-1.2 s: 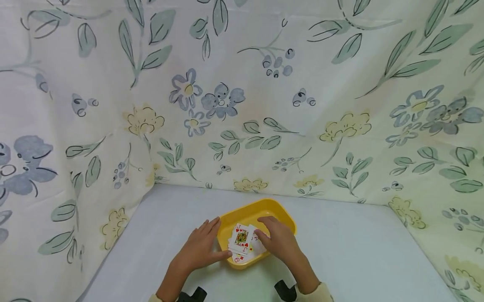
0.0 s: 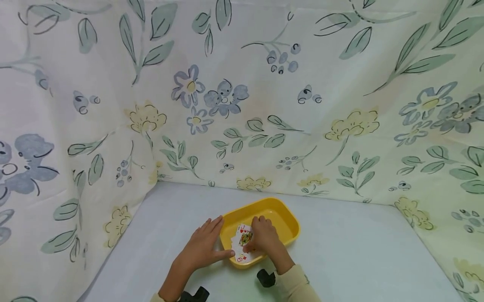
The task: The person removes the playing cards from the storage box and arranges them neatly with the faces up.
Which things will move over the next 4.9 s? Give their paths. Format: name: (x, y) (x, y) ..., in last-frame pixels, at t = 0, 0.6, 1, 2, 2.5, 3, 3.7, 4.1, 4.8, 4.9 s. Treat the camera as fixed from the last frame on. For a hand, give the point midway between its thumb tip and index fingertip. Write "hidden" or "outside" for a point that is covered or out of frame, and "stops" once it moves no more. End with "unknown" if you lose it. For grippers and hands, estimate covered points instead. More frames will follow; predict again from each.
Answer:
jack of hearts playing card: (246, 238) (244, 231) (248, 224) (311, 219) (311, 227) stops
right hand: (247, 240) (246, 225) (253, 218) (321, 216) (320, 221) (319, 224) (319, 221) (301, 214) (259, 221) (253, 223)

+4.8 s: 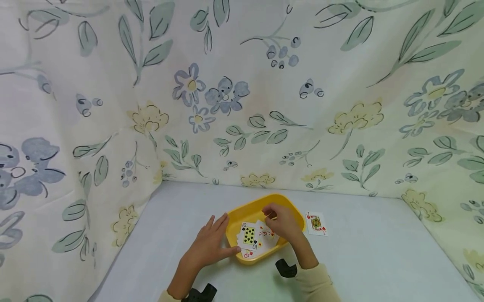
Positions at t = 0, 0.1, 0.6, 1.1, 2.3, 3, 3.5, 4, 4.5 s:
ten of spades playing card: (249, 236) (249, 236) (249, 234) (249, 231) (247, 226) (247, 228) (247, 228) (254, 224) (276, 216)
right hand: (263, 218) (258, 220) (247, 233) (247, 232) (250, 221) (249, 222) (249, 222) (257, 220) (280, 211)

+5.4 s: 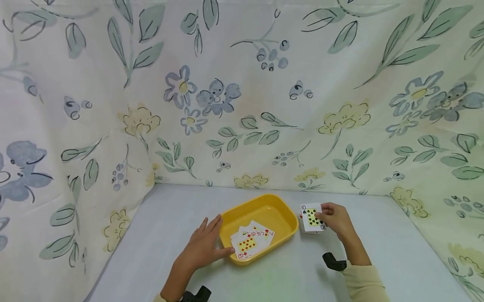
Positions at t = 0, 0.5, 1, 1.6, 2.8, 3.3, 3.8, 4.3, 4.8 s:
ten of spades playing card: (313, 217) (326, 221) (331, 226) stops
right hand: (319, 213) (333, 217) (338, 220) (340, 219) (339, 227) (339, 222) (327, 212) (307, 209) (282, 211)

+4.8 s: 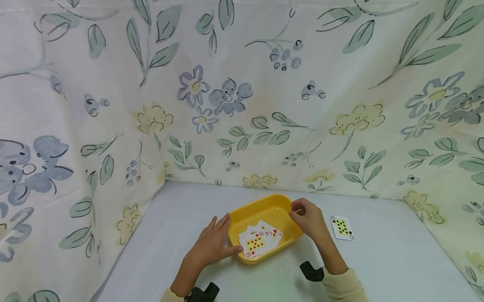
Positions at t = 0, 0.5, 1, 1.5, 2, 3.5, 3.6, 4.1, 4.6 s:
ten of diamonds playing card: (256, 244) (256, 244) (252, 245) (253, 244) (256, 243) (275, 217) (280, 214) (314, 214) (345, 223)
right hand: (291, 211) (260, 229) (246, 248) (247, 247) (251, 235) (280, 214) (285, 212) (320, 212) (353, 221)

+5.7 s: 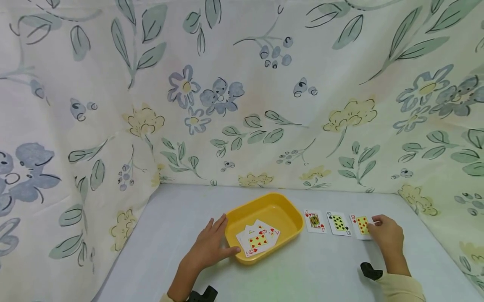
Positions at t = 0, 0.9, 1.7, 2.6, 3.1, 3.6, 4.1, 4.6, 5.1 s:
ten of hearts playing card: (257, 241) (257, 241) (257, 241) (257, 241) (257, 241) (258, 240) (262, 226) (269, 220) (269, 220)
right hand: (375, 224) (375, 226) (371, 228) (340, 208) (289, 210) (263, 233) (266, 230) (263, 226) (264, 223)

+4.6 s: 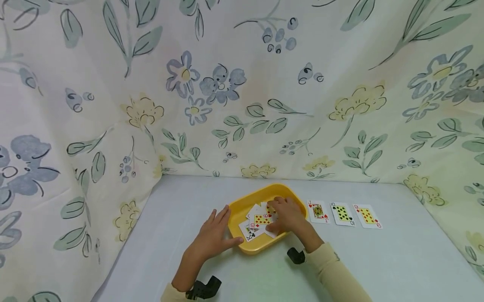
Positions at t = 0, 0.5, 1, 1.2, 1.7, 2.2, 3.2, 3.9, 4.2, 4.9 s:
ten of hearts playing card: (271, 211) (272, 212) (273, 215) (275, 215) (289, 206) (351, 205) (390, 220) stops
right hand: (266, 218) (267, 215) (268, 215) (271, 209) (292, 198) (358, 197) (402, 217) (402, 215) (401, 216) (397, 218)

